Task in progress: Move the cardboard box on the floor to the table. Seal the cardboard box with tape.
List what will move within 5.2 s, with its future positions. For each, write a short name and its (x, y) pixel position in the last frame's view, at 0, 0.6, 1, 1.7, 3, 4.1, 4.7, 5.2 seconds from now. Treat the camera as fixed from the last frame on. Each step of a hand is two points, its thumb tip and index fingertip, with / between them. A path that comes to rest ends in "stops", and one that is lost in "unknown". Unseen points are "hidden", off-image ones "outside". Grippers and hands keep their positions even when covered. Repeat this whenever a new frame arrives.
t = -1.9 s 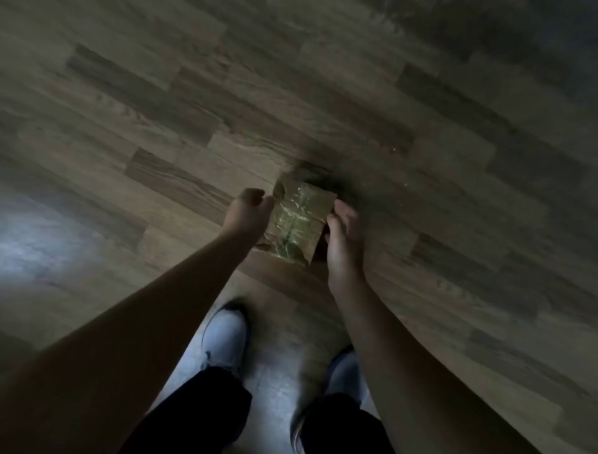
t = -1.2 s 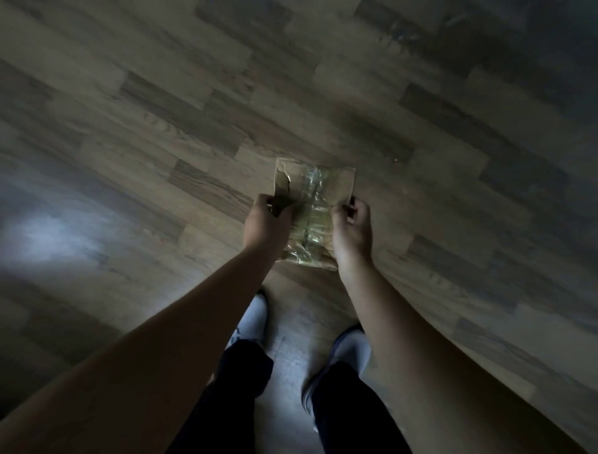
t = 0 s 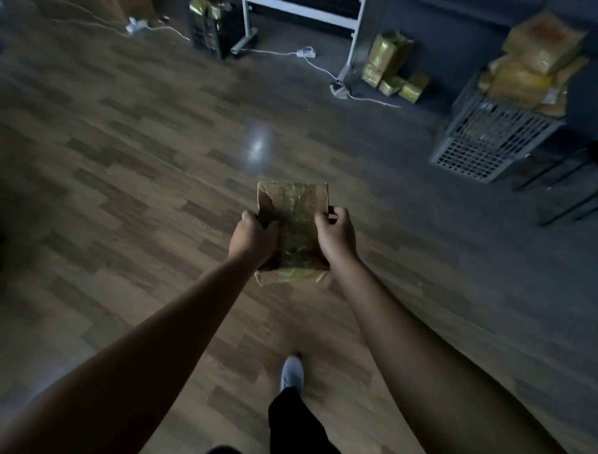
small taped cardboard box: (293, 230) (270, 79) (266, 14) outside outside outside outside outside
left hand: (275, 220)/(259, 220) (256, 62)/(244, 70) outside/(244, 4) outside outside outside outside outside
right hand: (321, 210)/(325, 209) (291, 59)/(295, 64) outside/(288, 4) outside outside outside outside outside

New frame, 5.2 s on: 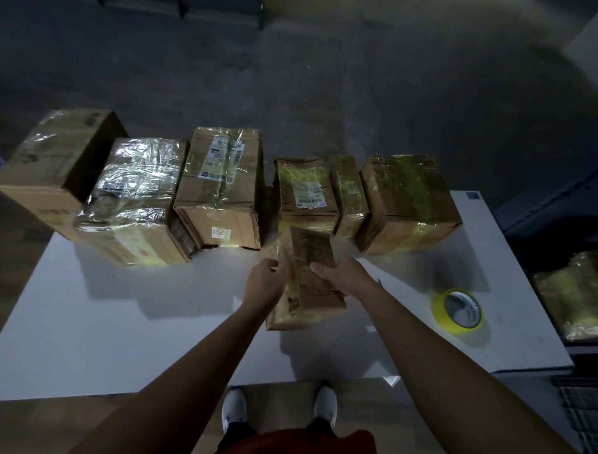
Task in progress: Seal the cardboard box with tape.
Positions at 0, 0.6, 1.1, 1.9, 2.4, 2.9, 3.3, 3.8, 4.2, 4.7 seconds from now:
small taped cardboard box: (304, 278) (306, 280) (296, 274) (298, 277) (302, 269) (297, 271) (294, 272) (293, 274) (294, 273) (292, 278)
left hand: (289, 254)/(285, 269) (290, 272)/(293, 280) (269, 273)/(267, 275) (276, 279)/(274, 272) (271, 281)/(264, 271) (273, 257)/(279, 278) (293, 269)/(272, 266) (293, 274)/(275, 266) (315, 259)/(307, 233) (387, 280)/(395, 272)
right hand: (311, 261)/(324, 275) (315, 261)/(328, 262) (304, 260)/(317, 263) (311, 272)/(327, 279) (315, 259)/(329, 242) (313, 261)/(318, 233) (303, 271)/(306, 254) (304, 260)/(314, 258) (329, 252)/(324, 264) (412, 275)/(406, 286)

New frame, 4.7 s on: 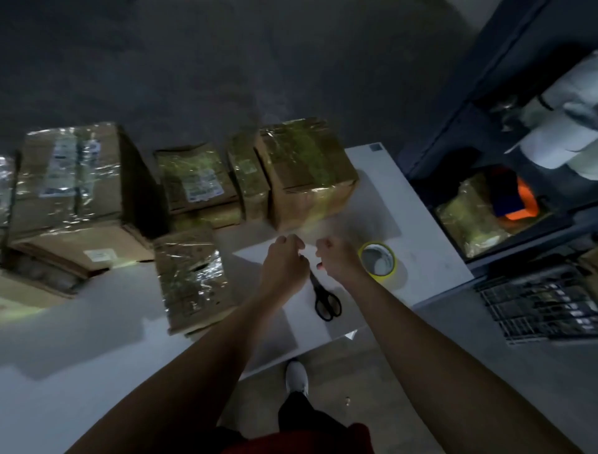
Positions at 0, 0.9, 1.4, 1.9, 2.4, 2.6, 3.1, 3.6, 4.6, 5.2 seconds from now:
roll of yellow packing tape: (376, 260) (347, 247) (289, 237) (236, 233) (208, 238) (206, 242) (200, 247) (200, 252) (199, 265) (196, 265)
left hand: (295, 255)/(302, 245) (350, 246)/(340, 270) (282, 240)/(282, 256) (216, 252)/(211, 239) (161, 257)/(167, 263) (154, 270)/(158, 270) (138, 263)/(144, 275) (125, 277)/(130, 288) (179, 294)/(179, 308) (163, 272)/(166, 285)
right hand: (319, 244)/(317, 255) (346, 261)/(342, 260) (298, 237)/(301, 229) (252, 241)/(248, 230) (218, 242)/(215, 225) (215, 246)/(211, 223) (191, 257)/(184, 233) (188, 261)/(183, 240) (181, 280)/(176, 249) (197, 275)/(162, 244)

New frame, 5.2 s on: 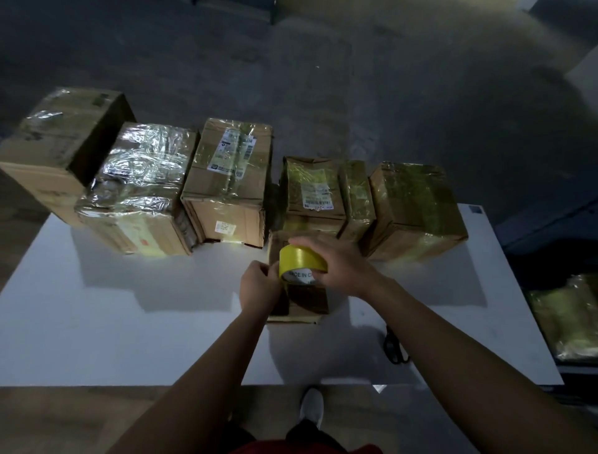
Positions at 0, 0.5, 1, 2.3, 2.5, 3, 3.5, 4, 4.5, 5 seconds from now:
small taped cardboard box: (296, 286) (299, 276) (303, 274) (301, 274) (305, 277) (292, 283) (286, 281) (288, 287) (291, 280) (290, 282)
roll of yellow packing tape: (303, 264) (321, 259) (352, 262) (335, 270) (327, 261) (294, 261) (302, 265) (303, 265) (335, 278) (336, 278)
left hand: (274, 260)/(272, 272) (278, 256)/(272, 264) (288, 257)/(277, 264) (296, 264)/(284, 263) (289, 264)/(269, 268) (266, 260)/(262, 263) (256, 262)/(254, 267) (276, 264)/(258, 270) (279, 267)/(256, 260) (333, 306)/(316, 270)
right hand: (310, 274)/(292, 238) (326, 263)/(307, 230) (343, 271)/(337, 240) (327, 286)/(330, 254) (323, 269)/(323, 241) (303, 272)/(291, 239) (295, 272)/(290, 240) (311, 275)/(307, 248) (336, 280)/(331, 259) (328, 286)/(334, 261)

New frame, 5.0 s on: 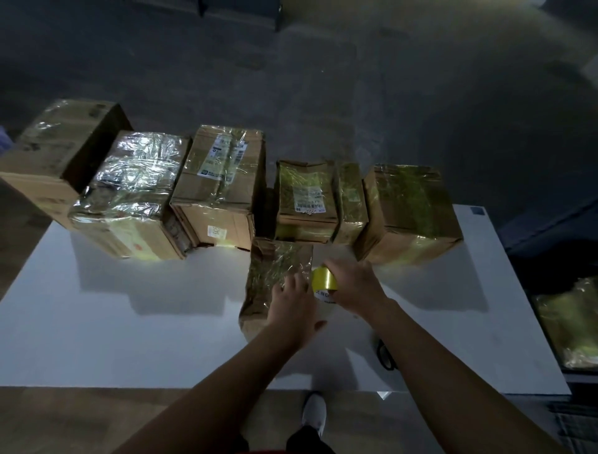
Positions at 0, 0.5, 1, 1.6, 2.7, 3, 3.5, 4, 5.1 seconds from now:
small taped cardboard box: (277, 286) (268, 277) (270, 281) (270, 285) (289, 296) (290, 290) (292, 289) (294, 286) (268, 292)
roll of yellow packing tape: (325, 282) (309, 263) (280, 260) (281, 261) (297, 274) (319, 273) (322, 271) (346, 275) (282, 276)
left hand: (322, 310)/(305, 274) (294, 297)/(290, 257) (271, 282)/(259, 251) (272, 276)/(264, 260) (276, 305)/(280, 287) (275, 312)/(279, 281) (310, 312)/(299, 274) (316, 309)/(296, 275) (271, 335)/(260, 290)
right hand: (317, 290)/(323, 265) (307, 272)/(308, 246) (284, 265)/(275, 243) (286, 267)/(274, 234) (303, 283)/(287, 245) (329, 271)/(305, 247) (332, 279)/(325, 250) (351, 279)/(343, 259) (289, 283)/(284, 256)

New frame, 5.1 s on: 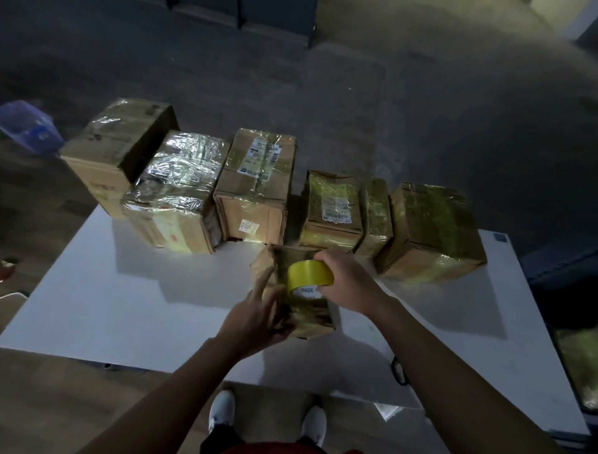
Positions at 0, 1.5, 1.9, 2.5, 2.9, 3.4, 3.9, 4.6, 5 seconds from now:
small taped cardboard box: (294, 293) (288, 289) (286, 294) (285, 290) (284, 289) (284, 287) (280, 290) (277, 288) (280, 293)
roll of yellow packing tape: (309, 279) (315, 273) (310, 273) (330, 290) (332, 291) (327, 278) (301, 271) (305, 273) (322, 287)
left hand: (295, 335)/(286, 290) (306, 332)/(298, 274) (299, 331)/(294, 280) (309, 328)/(308, 276) (307, 330)/(321, 271) (305, 323)/(309, 272) (278, 337)/(275, 283) (285, 336)/(281, 274) (260, 352)/(262, 285)
right hand: (316, 286)/(313, 260) (318, 274)/(316, 248) (318, 283)/(316, 256) (334, 296)/(335, 266) (333, 297)/(333, 269) (333, 284)/(332, 258) (309, 277)/(306, 251) (308, 278)/(307, 254) (315, 298)/(316, 275)

